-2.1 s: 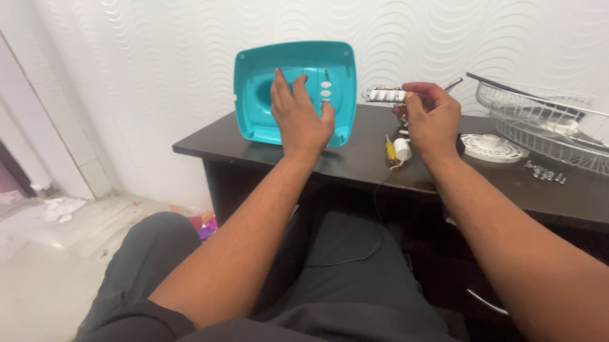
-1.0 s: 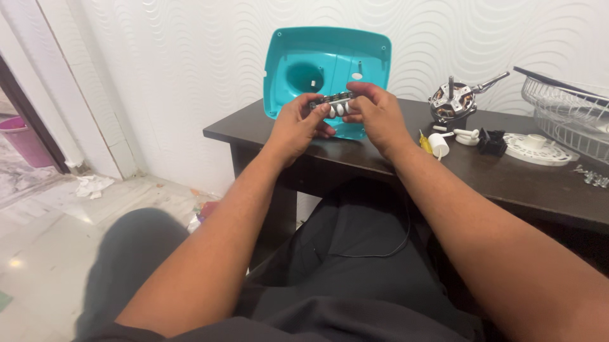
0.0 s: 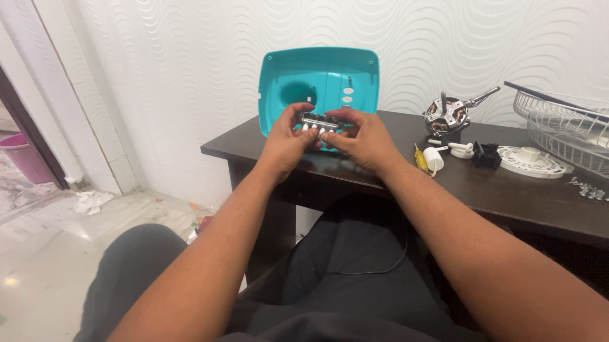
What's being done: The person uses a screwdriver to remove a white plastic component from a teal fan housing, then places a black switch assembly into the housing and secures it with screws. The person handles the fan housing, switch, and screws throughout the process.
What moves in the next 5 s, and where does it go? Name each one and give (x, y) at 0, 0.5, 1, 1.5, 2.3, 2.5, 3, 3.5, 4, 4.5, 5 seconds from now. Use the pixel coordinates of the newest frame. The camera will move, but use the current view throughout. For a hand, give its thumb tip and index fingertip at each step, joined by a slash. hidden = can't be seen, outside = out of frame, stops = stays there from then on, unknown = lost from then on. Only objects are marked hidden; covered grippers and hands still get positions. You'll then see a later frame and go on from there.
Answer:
left hand: (316, 130)/(312, 107) (314, 128)/(310, 110) (314, 127)/(312, 107) (314, 130)/(313, 111) (314, 132)/(318, 118) stops
right hand: (324, 138)/(326, 118) (319, 133)/(328, 123) (321, 134)/(330, 117) (322, 136)/(328, 116) (317, 142)/(321, 128) (317, 141)/(321, 128) (322, 140)/(321, 131) (319, 137)/(322, 131) (316, 139)/(321, 134) (321, 131)/(318, 134) (322, 136)/(318, 126)

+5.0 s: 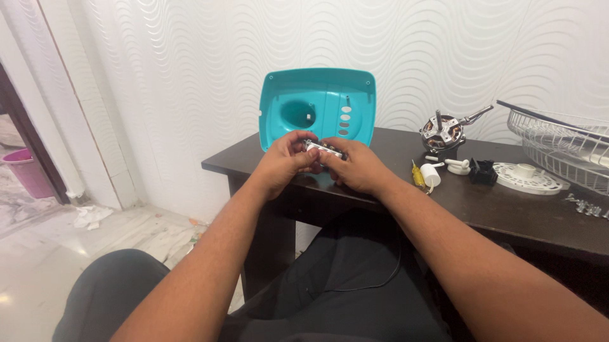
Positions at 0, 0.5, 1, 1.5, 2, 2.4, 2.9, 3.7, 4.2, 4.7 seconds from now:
left hand: (316, 151)/(316, 139) (314, 144)/(319, 140) (311, 144)/(319, 140) (319, 150)/(319, 141) (310, 140)/(320, 141) (312, 144)/(319, 143) (321, 151)/(319, 142) (321, 154)/(317, 144) (316, 146)/(320, 141) (321, 144)/(320, 140)
right hand: (320, 156)/(317, 145) (319, 150)/(316, 154) (319, 152)/(317, 150) (320, 152)/(315, 150) (317, 152)/(317, 151) (314, 156)/(316, 160) (321, 153)/(317, 156) (320, 154)/(316, 151) (320, 143)/(315, 152) (321, 143)/(316, 152)

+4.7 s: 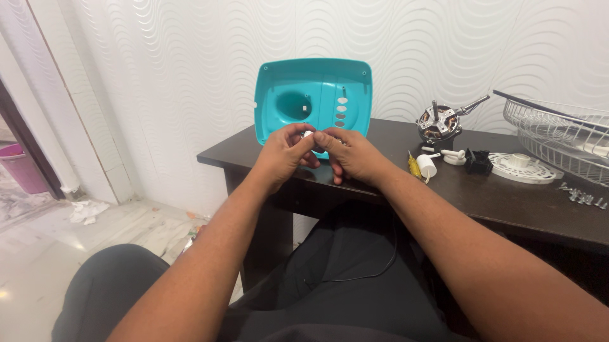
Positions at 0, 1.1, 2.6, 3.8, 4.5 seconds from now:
black switch assembly with white buttons: (319, 140) (325, 141) (327, 140) (318, 136) (326, 115)
left hand: (317, 134)/(316, 130) (310, 136)/(316, 133) (309, 133)/(314, 131) (306, 143)/(304, 125) (323, 113)/(320, 109)
right hand: (317, 133)/(312, 142) (313, 143)/(317, 147) (314, 144)/(325, 144) (326, 143)/(329, 127) (337, 124)/(328, 132)

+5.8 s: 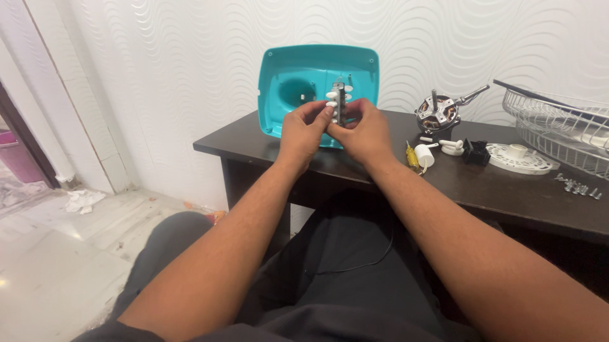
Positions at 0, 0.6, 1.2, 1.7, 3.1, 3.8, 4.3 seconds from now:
teal plastic fan housing: (319, 95) (319, 95) (319, 95) (321, 107) stops
black switch assembly with white buttons: (338, 104) (327, 110) (347, 106) stops
left hand: (332, 108)/(331, 103) (317, 109)/(328, 104) (363, 33)/(346, 18) (367, 70)/(335, 65) (344, 100)/(330, 79) stops
right hand: (325, 123)/(345, 112) (329, 119)/(339, 105) (339, 115)/(354, 112) (341, 115)/(355, 111) (335, 119)/(354, 108) (344, 110)/(357, 111) (356, 110)/(379, 99)

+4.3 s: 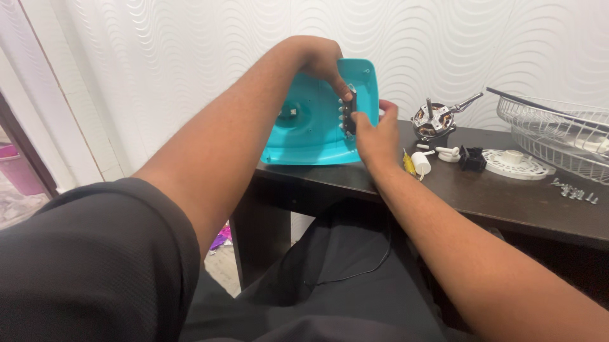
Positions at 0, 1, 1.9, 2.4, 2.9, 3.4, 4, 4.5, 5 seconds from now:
teal plastic fan housing: (319, 112) (316, 112) (271, 124) (257, 183) (313, 239) (298, 241) (304, 236) (300, 245) (310, 251)
black switch assembly with white buttons: (348, 112) (345, 110) (305, 105) (267, 113) (317, 187) (291, 183) (296, 187) (290, 201) (298, 206)
left hand: (343, 105)/(328, 83) (336, 102)/(326, 75) (294, 103)/(269, 74) (235, 108)/(218, 102) (291, 185)/(281, 183) (314, 143)/(301, 120) (311, 187)/(305, 151) (306, 197)/(306, 162) (313, 202)/(311, 174)
right hand: (357, 115)/(381, 103) (376, 100)/(374, 100) (313, 127)/(343, 98) (306, 117)/(347, 69) (331, 195)/(357, 165) (306, 189)/(335, 151) (314, 192)/(342, 156) (312, 198)/(336, 163) (314, 202)/(340, 183)

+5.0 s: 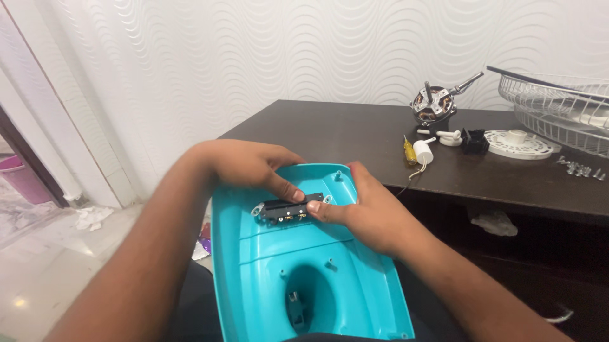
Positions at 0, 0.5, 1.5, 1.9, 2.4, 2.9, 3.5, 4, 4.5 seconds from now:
teal plastic fan housing: (304, 258) (310, 260) (318, 244) (328, 248) (319, 247) (316, 249) (315, 247) stops
black switch assembly with white buttons: (290, 209) (301, 207) (294, 189) (302, 190) (298, 191) (298, 192) (295, 192) (295, 193) (289, 195)
small metal screw: hidden hidden hidden hidden hidden hidden hidden outside (564, 168)
left hand: (305, 204)/(304, 172) (308, 205)/(311, 179) (297, 182)/(303, 163) (298, 187)/(309, 163) (305, 189)/(312, 155) (314, 177)/(311, 152) (308, 193)/(304, 155) (304, 201)/(302, 155) (300, 202)/(298, 156)
right hand: (306, 204)/(335, 179) (316, 201)/(347, 181) (310, 183)/(339, 165) (320, 186)/(350, 176) (470, 193)/(480, 195) outside outside outside (559, 175)/(562, 173)

